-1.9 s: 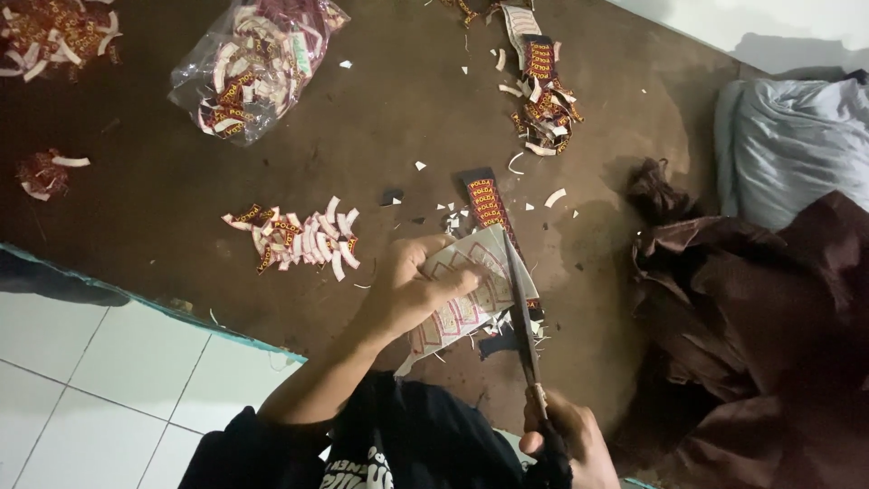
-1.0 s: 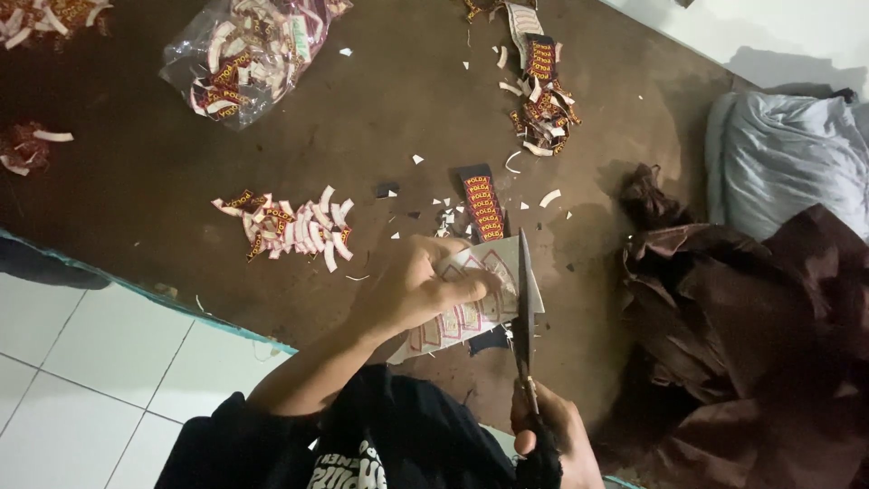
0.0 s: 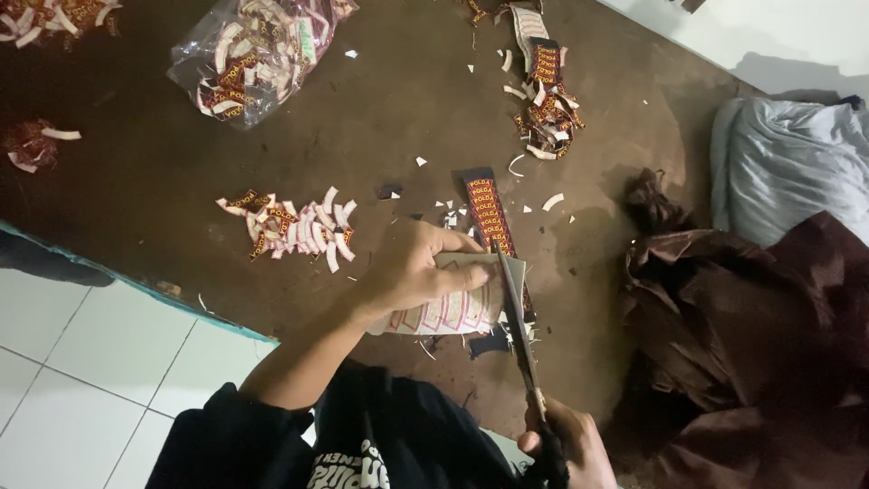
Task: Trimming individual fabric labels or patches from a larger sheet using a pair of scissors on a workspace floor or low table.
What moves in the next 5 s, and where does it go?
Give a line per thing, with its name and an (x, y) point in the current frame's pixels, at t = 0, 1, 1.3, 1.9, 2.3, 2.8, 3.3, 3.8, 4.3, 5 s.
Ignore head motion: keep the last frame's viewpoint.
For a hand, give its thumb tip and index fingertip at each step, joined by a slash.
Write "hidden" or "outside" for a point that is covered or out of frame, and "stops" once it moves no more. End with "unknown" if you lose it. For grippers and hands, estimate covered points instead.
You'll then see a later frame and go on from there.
large black-handled scissors: (531, 374) (530, 374) (532, 374) (646, 295) (536, 375) (534, 375) (533, 376) (537, 379) (548, 388) (537, 375)
white-backed label sheet with red outlines: (451, 299) (449, 310) (447, 310) (500, 321) (472, 283) (471, 293) (467, 296) (467, 299) (457, 304) (459, 317)
left hand: (484, 277)/(485, 268) (494, 297)/(499, 291) (492, 295)/(493, 294) (515, 319)/(514, 314) (480, 282)/(483, 276) (480, 289)/(480, 286) (482, 291)/(478, 286) (481, 295)/(473, 298) (472, 293)/(470, 300) (485, 303)/(452, 308)
right hand: (515, 429)/(538, 444) (513, 427)/(535, 435) (513, 421)/(536, 435) (553, 330)/(567, 340) (556, 457)/(543, 447) (535, 450)/(547, 453) (533, 448)/(549, 452) (530, 451)/(549, 454) (530, 450)/(567, 457) (537, 447)/(557, 445)

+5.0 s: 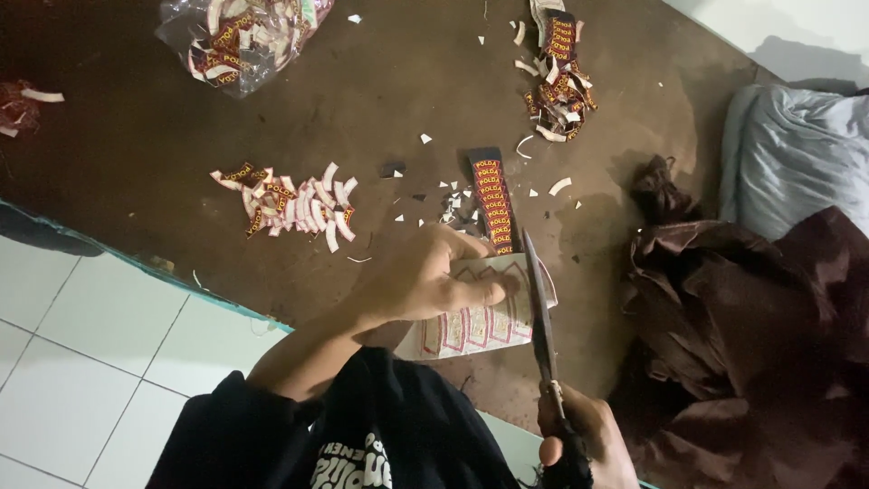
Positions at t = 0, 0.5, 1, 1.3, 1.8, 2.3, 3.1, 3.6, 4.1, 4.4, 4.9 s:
large black-handled scissors: (549, 369) (551, 372) (557, 369) (586, 335) (556, 361) (557, 361) (649, 276) (557, 360) stops
white-backed label sheet with red outlines: (472, 310) (461, 309) (451, 299) (469, 319) (459, 313) (461, 313) (514, 319) (490, 263) stops
left hand: (500, 297)/(465, 300) (502, 294)/(502, 300) (502, 279)/(474, 289) (513, 304)/(519, 300) (495, 295)/(506, 290) (497, 297)/(509, 292) (528, 333)/(529, 320) (508, 247)/(458, 256) (511, 253)/(454, 273) (504, 259)/(461, 283) (508, 253)/(492, 268)
right hand: (549, 445)/(564, 438) (535, 437)/(563, 444) (535, 424)/(566, 439) (570, 420)/(563, 403) (559, 446)/(582, 434) (551, 438)/(580, 432) (565, 324)/(570, 332) (578, 444)/(556, 438) (548, 438)/(558, 441) (551, 436)/(554, 440) (547, 431)/(553, 437)

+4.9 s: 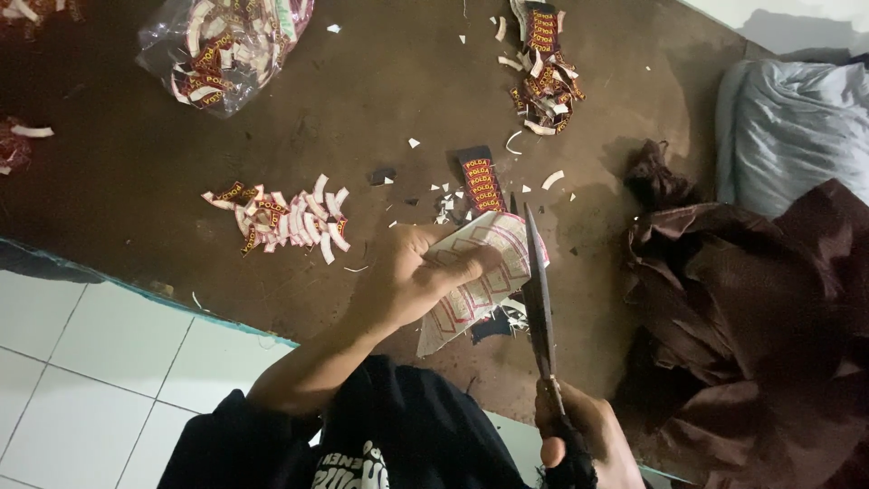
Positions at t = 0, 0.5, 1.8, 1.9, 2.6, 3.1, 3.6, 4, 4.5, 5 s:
large black-handled scissors: (547, 364) (550, 364) (551, 361) (551, 361) (557, 368) (548, 367) (553, 368) (558, 370) (581, 324) (632, 304)
white-backed label sheet with red outlines: (475, 278) (474, 282) (469, 310) (469, 310) (461, 313) (464, 315) (461, 314) (454, 318) (472, 334) (502, 297)
left hand: (492, 261)/(479, 276) (495, 265)/(468, 284) (494, 295)/(472, 304) (494, 295)/(467, 306) (490, 294)/(481, 307) (499, 296)/(485, 308) (495, 297)/(506, 296) (495, 300)/(503, 306) (514, 317)/(525, 315) (516, 285)/(500, 297)
right hand: (545, 436)/(555, 440) (543, 435)/(560, 438) (553, 439)/(564, 433) (548, 435)/(563, 432) (553, 444)/(579, 441) (564, 456)/(574, 439) (557, 449)/(571, 439) (550, 439)/(579, 438) (558, 390)/(557, 393) (574, 358)/(568, 371)

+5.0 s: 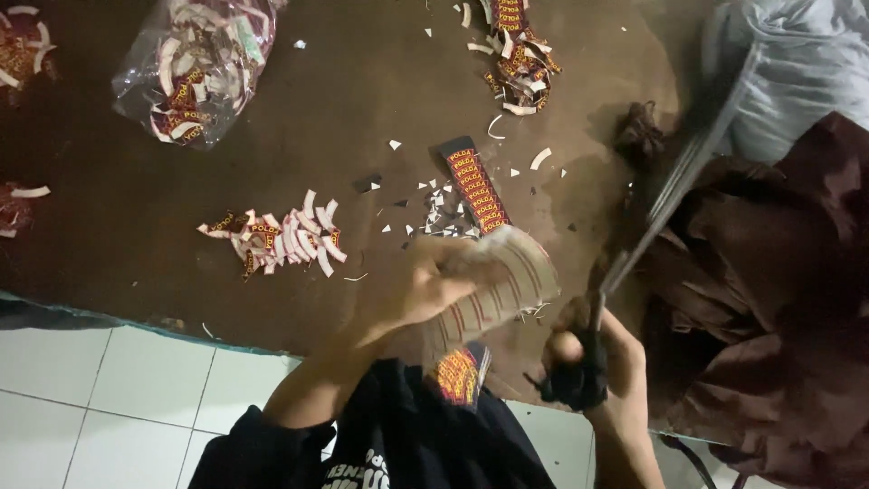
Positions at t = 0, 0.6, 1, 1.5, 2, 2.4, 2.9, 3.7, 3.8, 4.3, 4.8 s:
large black-handled scissors: (614, 278) (536, 341) (537, 340) (537, 341) (536, 339) (540, 339) (548, 342) (540, 340) (540, 340) (544, 339) (552, 344)
white-backed label sheet with red outlines: (486, 289) (461, 263) (460, 264) (459, 263) (459, 263) (459, 264) (445, 270) (456, 292) (456, 295) (451, 295) (441, 297)
left hand: (497, 276)/(486, 290) (475, 242)/(425, 267) (477, 244)/(448, 269) (473, 238)/(430, 271) (471, 246)/(461, 256) (468, 249)/(461, 251) (465, 248)/(457, 259) (482, 274)/(467, 284) (486, 274)/(453, 288) (481, 274)/(480, 280) (485, 280)/(499, 278)
right hand: (561, 341)/(562, 354) (547, 418)/(550, 413) (551, 419)/(547, 411) (549, 418)/(545, 411) (541, 409)/(549, 407) (538, 403)/(554, 408) (544, 403)/(570, 413) (563, 421)/(561, 407) (560, 416)/(565, 409) (551, 410)/(565, 406) (551, 407)/(581, 412)

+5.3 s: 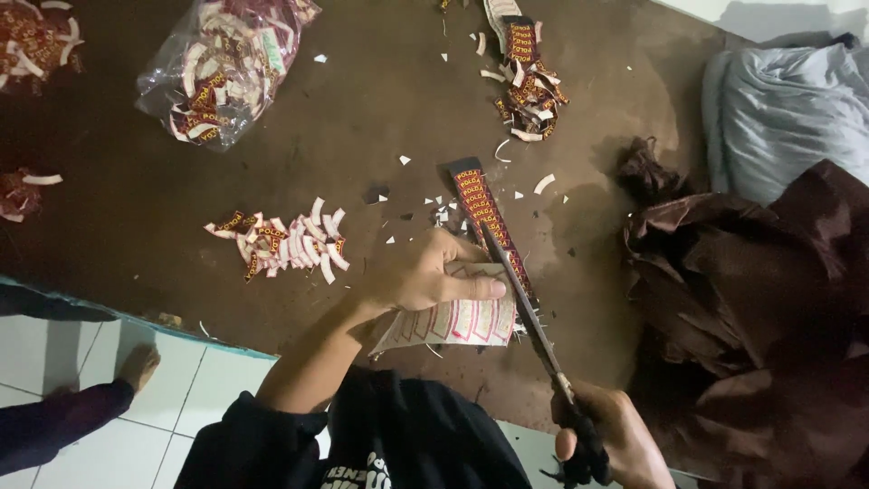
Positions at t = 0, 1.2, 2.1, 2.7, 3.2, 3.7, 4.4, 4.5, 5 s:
large black-handled scissors: (550, 361) (556, 348) (599, 307) (538, 362) (534, 356) (540, 355) (545, 351) (545, 351) (550, 359)
white-backed label sheet with red outlines: (454, 308) (452, 315) (478, 288) (467, 272) (471, 269) (470, 268) (477, 270) (477, 271) (467, 277)
left hand: (500, 292)/(513, 287) (503, 300)/(474, 311) (498, 271)/(496, 271) (486, 247)/(452, 275) (484, 250)/(476, 257) (484, 249)/(466, 266) (492, 256)/(471, 277) (488, 258)/(487, 264) (480, 263)/(451, 277)
right hand: (549, 428)/(576, 430) (548, 399)/(554, 406) (568, 366)/(566, 372) (547, 440)/(535, 433) (534, 427)/(540, 431) (535, 421)/(546, 428) (538, 416)/(552, 424) (536, 416)/(552, 424) (536, 418)/(558, 428)

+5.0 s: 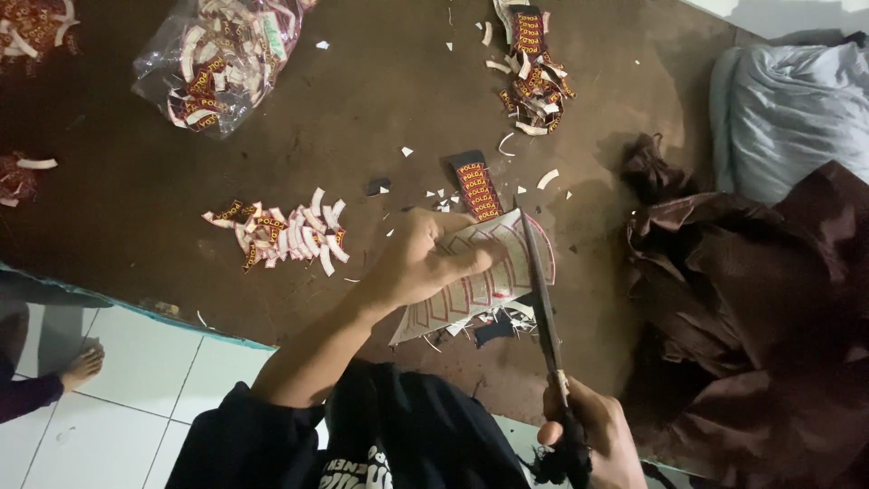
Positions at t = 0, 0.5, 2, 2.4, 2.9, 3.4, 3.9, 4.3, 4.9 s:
large black-handled scissors: (554, 359) (554, 360) (559, 358) (562, 360) (561, 357) (560, 357) (600, 278) (581, 290) (542, 355)
white-backed label sheet with red outlines: (474, 276) (471, 299) (477, 302) (471, 305) (475, 313) (468, 308) (488, 315) (465, 291) (477, 273)
left hand: (488, 262)/(457, 275) (505, 280)/(505, 279) (511, 283)/(506, 288) (510, 286)/(485, 298) (511, 291)/(506, 302) (513, 289)/(520, 293) (545, 299)/(533, 299) (491, 276)/(500, 261) (501, 252)/(473, 270)
right hand: (539, 418)/(560, 428) (557, 438)/(572, 432) (553, 431)/(566, 431) (555, 434)/(578, 434) (561, 439)/(572, 431) (546, 423)/(569, 425) (548, 330)/(549, 333) (562, 360)/(551, 358) (555, 436)/(552, 431)

